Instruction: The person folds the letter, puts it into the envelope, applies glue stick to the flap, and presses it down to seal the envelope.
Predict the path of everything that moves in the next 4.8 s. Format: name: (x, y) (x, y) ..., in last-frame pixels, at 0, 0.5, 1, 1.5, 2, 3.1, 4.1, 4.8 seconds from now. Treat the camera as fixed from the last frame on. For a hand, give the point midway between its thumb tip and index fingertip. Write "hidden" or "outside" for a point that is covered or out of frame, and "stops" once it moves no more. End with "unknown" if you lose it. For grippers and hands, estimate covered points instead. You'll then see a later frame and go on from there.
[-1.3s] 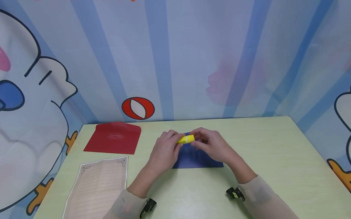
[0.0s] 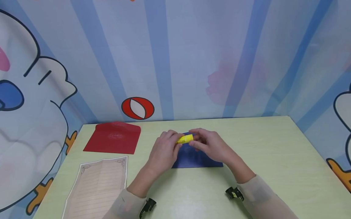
yellow glue stick: (183, 140) (183, 140) (181, 138) (180, 138) (182, 138) (218, 128) (252, 135) (255, 141)
left hand: (182, 139) (183, 140) (182, 137) (180, 135) (181, 136) (164, 126) (167, 135) unknown
right hand: (188, 136) (188, 138) (188, 133) (185, 136) (182, 141) (216, 132) (248, 137) (251, 142)

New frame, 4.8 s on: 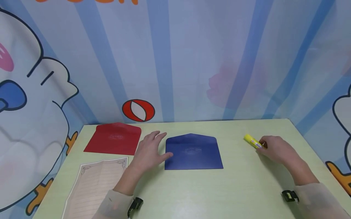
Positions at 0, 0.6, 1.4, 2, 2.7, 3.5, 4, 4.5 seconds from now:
blue envelope: (193, 153) (193, 153) (193, 153) (193, 152) (194, 156) (192, 163) stops
right hand: (251, 144) (249, 142) (216, 133) (205, 138) (207, 142) (207, 150) (208, 151) (203, 158)

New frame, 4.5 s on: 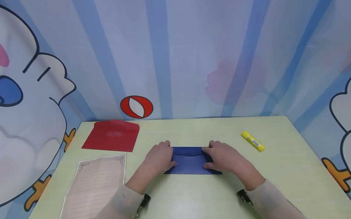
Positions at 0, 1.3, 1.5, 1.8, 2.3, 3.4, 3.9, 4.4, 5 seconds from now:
left hand: (173, 156) (185, 157) (187, 157) (184, 158) (182, 157) (180, 156) (183, 155) (181, 155) (185, 156)
right hand: (202, 155) (192, 158) (191, 159) (197, 157) (193, 158) (198, 156) (191, 156) (197, 154) (191, 156)

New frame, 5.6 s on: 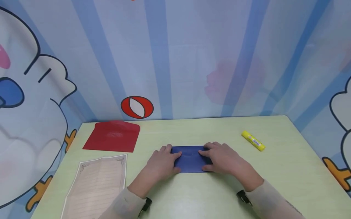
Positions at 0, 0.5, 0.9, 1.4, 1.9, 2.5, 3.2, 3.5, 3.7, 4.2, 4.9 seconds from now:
blue envelope: (191, 159) (191, 160) (192, 159) (191, 153) (190, 141) (190, 136) (191, 136) (190, 137) (194, 136) stops
left hand: (180, 158) (175, 158) (174, 158) (172, 152) (172, 141) (172, 136) (170, 134) (169, 135) (166, 135) (150, 141) (104, 158)
right hand: (199, 156) (206, 157) (207, 156) (207, 150) (205, 139) (205, 134) (204, 134) (205, 135) (206, 136) (209, 139) (209, 143)

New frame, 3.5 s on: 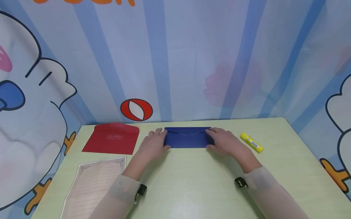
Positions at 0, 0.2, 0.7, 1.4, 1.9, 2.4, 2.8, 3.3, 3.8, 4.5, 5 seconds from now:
beige lined letter paper: (95, 191) (95, 191) (95, 191) (95, 191) (99, 189) (98, 189) (98, 189) (101, 189) (119, 182) (169, 161) (186, 154)
left hand: (168, 137) (166, 137) (149, 143) (104, 160) (98, 171) (96, 167) (98, 165) (100, 156) (116, 145) (155, 127) (169, 124)
right hand: (204, 136) (205, 138) (207, 141) (208, 145) stops

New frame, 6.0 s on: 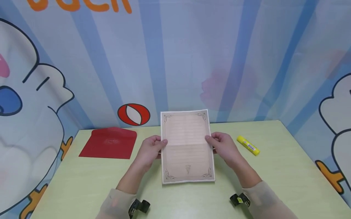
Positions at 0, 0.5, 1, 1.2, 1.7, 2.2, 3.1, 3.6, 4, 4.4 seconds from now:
beige lined letter paper: (187, 145) (184, 141) (184, 145) (185, 149) (188, 156) (189, 171) (183, 143) (186, 143) (186, 152) (186, 153)
left hand: (167, 138) (165, 132) (167, 138) (167, 139) (168, 145) (179, 157) (170, 138) (170, 138) (169, 138) (172, 139)
right hand: (203, 136) (201, 131) (200, 137) (202, 137) (201, 137) (196, 147) (196, 142) (198, 139) stops

